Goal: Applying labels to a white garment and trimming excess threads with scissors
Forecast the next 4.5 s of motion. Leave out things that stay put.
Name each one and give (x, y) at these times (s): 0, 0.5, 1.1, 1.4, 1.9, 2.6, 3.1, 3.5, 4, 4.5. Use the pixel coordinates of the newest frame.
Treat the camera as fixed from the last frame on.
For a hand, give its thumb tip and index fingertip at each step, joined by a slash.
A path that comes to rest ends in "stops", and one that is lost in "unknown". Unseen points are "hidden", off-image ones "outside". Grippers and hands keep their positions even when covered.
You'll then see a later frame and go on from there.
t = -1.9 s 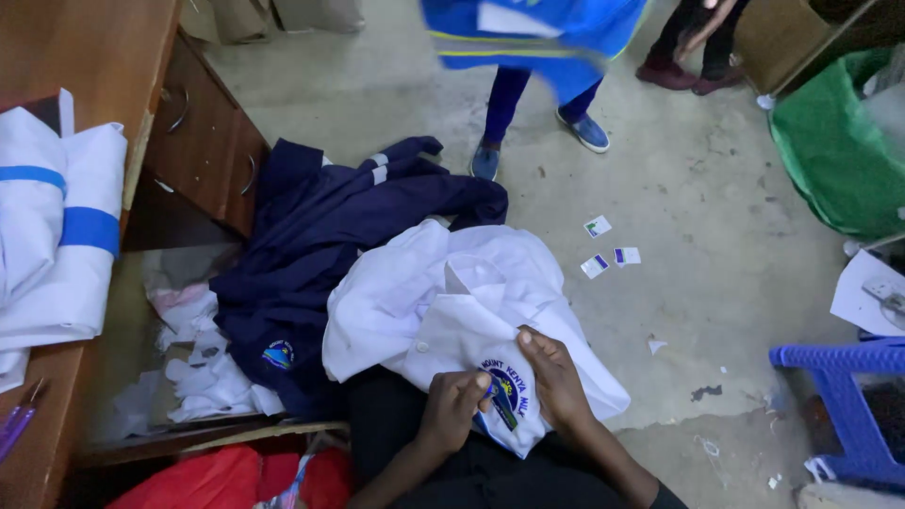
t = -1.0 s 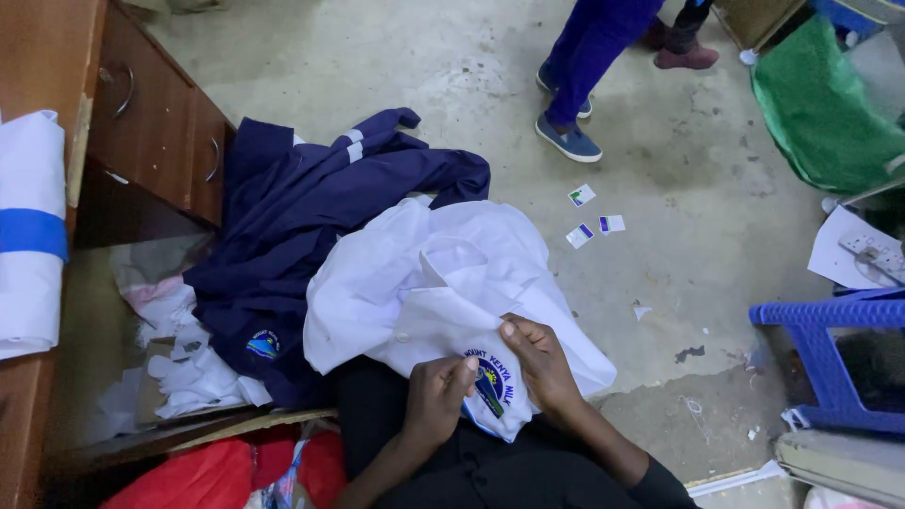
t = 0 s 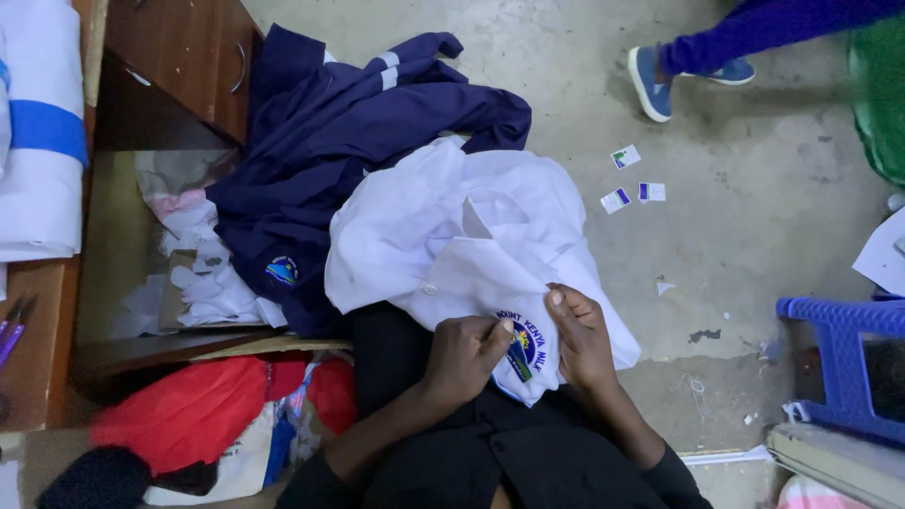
blue lighter: (501, 328) (503, 329) (511, 332) (507, 324) (505, 320) (507, 337) (506, 339) (507, 343) (511, 345) (486, 318)
left hand: (510, 317)/(490, 352) (517, 323)/(490, 358) (526, 327)/(497, 359) (514, 313)/(491, 350) (510, 305)/(489, 345) (510, 328)/(491, 354) (513, 335)/(494, 357) (516, 340)/(493, 359) (522, 341)/(497, 360) (489, 313)/(470, 337)
right hand: (551, 292)/(540, 317) (551, 292)/(544, 318) (551, 293)/(544, 319) (552, 291)/(538, 315) (553, 289)/(541, 313) (566, 278)/(547, 293) stops

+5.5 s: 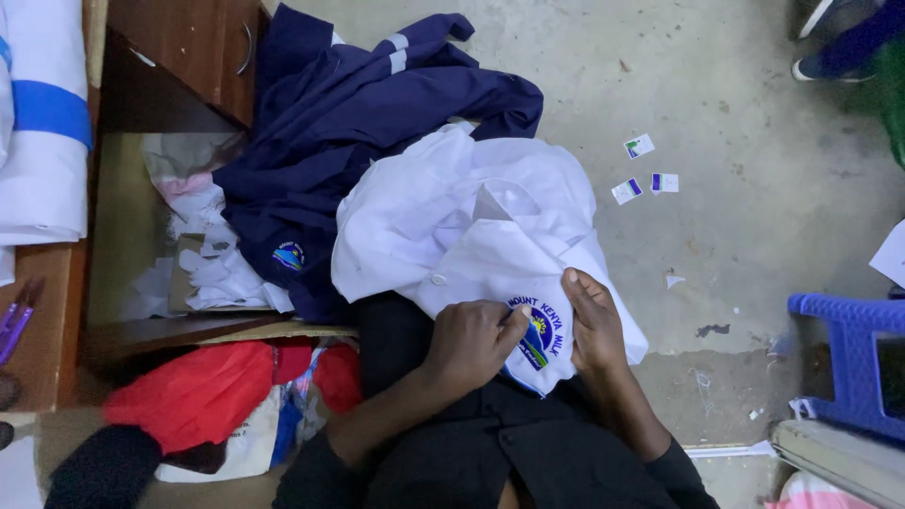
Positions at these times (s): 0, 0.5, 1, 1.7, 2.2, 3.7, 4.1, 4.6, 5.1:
white shirt with embroidered logo: (481, 245) (485, 253) (476, 259) (475, 264) (479, 231) (483, 236) (489, 237) stops
blue lighter: (515, 312) (416, 251) (20, 301) (21, 331) stops
large white embroidery backing piece: hidden hidden hidden hidden (516, 279) (503, 287) (525, 275) (542, 269) (527, 271)
left hand: (526, 307)/(500, 335) (425, 254)/(431, 241) (42, 309)/outside (455, 294)/(461, 259) (549, 362)/(576, 344) (486, 261)/(484, 263) (522, 294)/(520, 289) (517, 310)/(524, 311) (505, 272)/(500, 260)
right hand: (567, 272)/(547, 286) (534, 300)/(522, 282) (524, 295)/(539, 308) (585, 355)/(575, 374) (542, 331)/(525, 307) (516, 314)/(556, 252) (542, 274)/(551, 291) (589, 240)/(575, 246) (527, 268)/(562, 251)

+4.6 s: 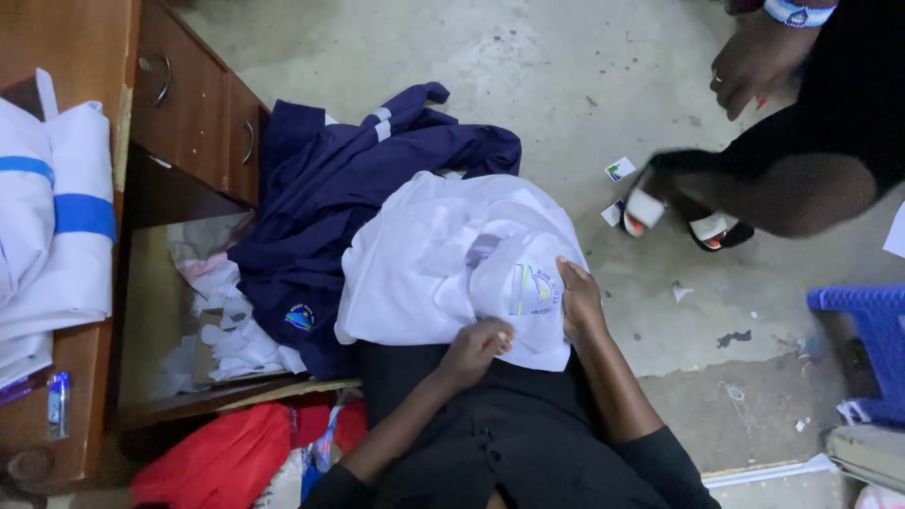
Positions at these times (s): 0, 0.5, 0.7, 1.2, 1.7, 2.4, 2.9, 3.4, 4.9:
white shirt with embroidered logo: (464, 269) (466, 267) (464, 267) (466, 267) (465, 264) (461, 266) (460, 273) (451, 273) (449, 280)
large white embroidery backing piece: (520, 290) (506, 293) (503, 291) (501, 289) (491, 293) (541, 330) (307, 306) hidden hidden
left hand: (503, 331)/(511, 332) (484, 297)/(480, 287) (484, 302)/(467, 285) (497, 298)/(499, 302) (476, 281)/(468, 259) (541, 349)/(537, 328) (321, 313)/(306, 296) (269, 322)/(264, 321) (441, 306)/(441, 296)
right hand: (559, 256)/(549, 263) (504, 290)/(536, 269) (499, 285)/(531, 270) (499, 291)/(518, 294) (493, 278)/(510, 282) (496, 279)/(509, 281) (502, 277)/(513, 269) (522, 294)/(523, 285) (484, 315)/(482, 284)

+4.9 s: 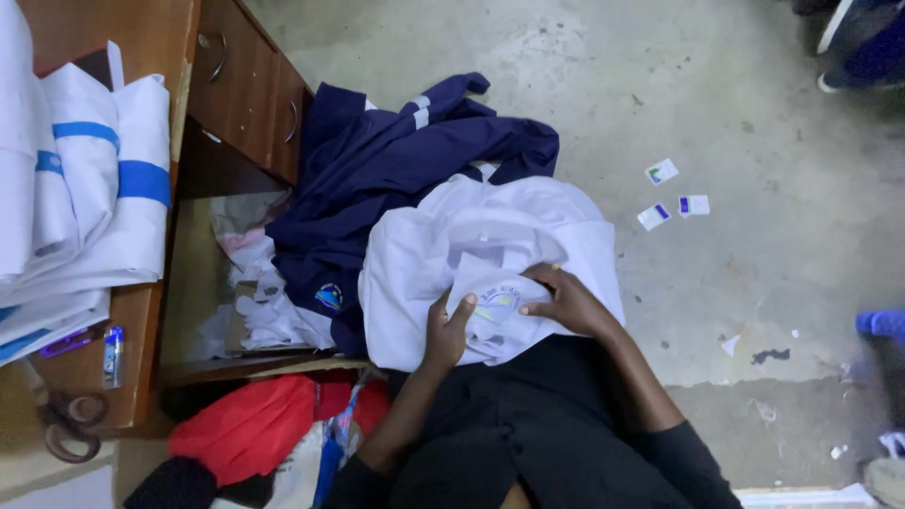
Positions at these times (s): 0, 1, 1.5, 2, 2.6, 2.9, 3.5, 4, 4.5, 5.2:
white embroidery backing strip: hidden hidden hidden hidden hidden hidden hidden hidden (556, 279) (590, 284)
left hand: (478, 296)/(478, 287) (525, 281)/(511, 271) (530, 303)/(547, 290) (517, 317)/(523, 304) (523, 293)/(528, 293) (496, 272)/(507, 276) (541, 268)/(544, 273) (528, 279)/(536, 282) (533, 285)/(523, 270) (562, 317)/(552, 309)
right hand: (521, 310)/(521, 279) (551, 297)/(551, 293) (541, 293)/(558, 294) (533, 288)/(528, 279) (527, 285)/(523, 284) (577, 289)/(571, 300) (585, 335)/(594, 292) (550, 298)/(568, 262) (568, 292)/(575, 306) (576, 289)/(579, 290)

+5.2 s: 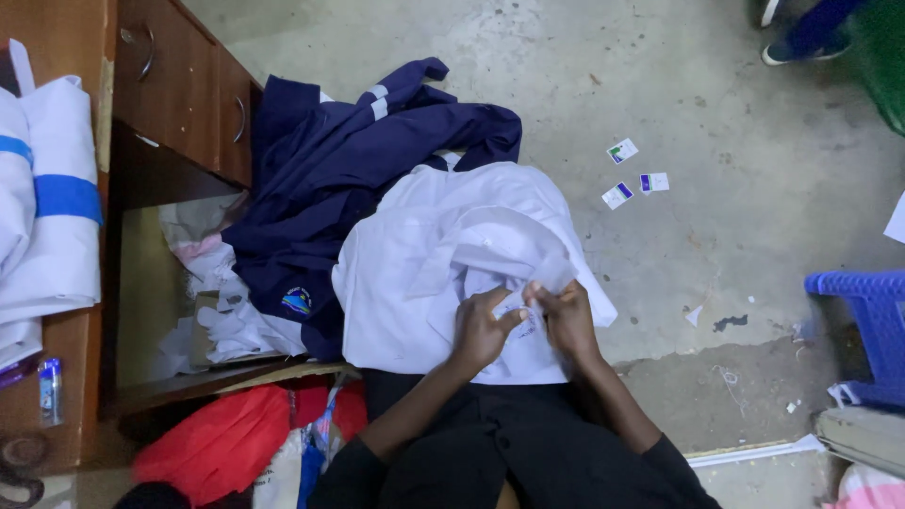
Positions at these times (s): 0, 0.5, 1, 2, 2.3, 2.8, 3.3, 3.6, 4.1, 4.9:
white embroidery backing strip: (552, 276) (715, 420) (579, 373) (551, 321) (666, 300) (524, 352) (512, 360) (501, 351) (516, 357) (503, 342)
thin white backing scrap: hidden hidden hidden hidden hidden hidden hidden hidden (479, 338) (460, 343)
left hand: (526, 310)/(516, 302) (503, 284)/(487, 263) (506, 357)/(508, 349) (497, 349)/(486, 353) (476, 355)/(469, 352) (474, 335)/(468, 341) (465, 328)/(454, 340) (495, 337)/(487, 339) (486, 347)/(487, 342) (466, 326)/(467, 328)
right hand: (538, 281)/(541, 282) (711, 456)/(661, 456) (520, 320)/(535, 328) (558, 281)/(552, 294) (670, 269)/(664, 286) (489, 343)/(485, 331) (483, 346)/(484, 336) (481, 351)/(484, 336) (488, 333)/(493, 348) (487, 331)/(471, 329)

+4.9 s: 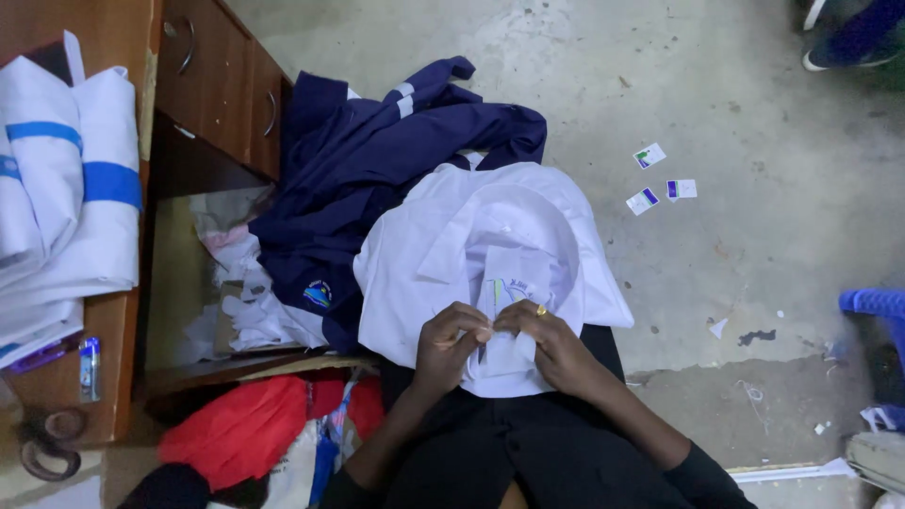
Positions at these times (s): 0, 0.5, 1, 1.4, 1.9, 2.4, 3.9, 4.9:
white embroidery backing strip: (525, 348) (579, 337) (569, 297) (545, 271) (540, 289) (586, 278) (558, 303) (562, 288)
thin white backing scrap: (481, 346) (393, 331) hidden hidden hidden hidden hidden hidden
left hand: (488, 330)/(489, 332) (378, 308)/(383, 321) (481, 276)/(485, 266) (498, 259)/(501, 257) (511, 277)/(506, 278) (456, 263)/(458, 269) (526, 298)/(522, 281) (524, 272)/(526, 290)
right hand: (508, 335)/(493, 333) (539, 330)/(536, 325) (528, 286)/(526, 275) (513, 280)/(524, 259) (511, 274)/(516, 286) (575, 257)/(570, 271) (526, 287)/(527, 293) (526, 273)/(524, 296)

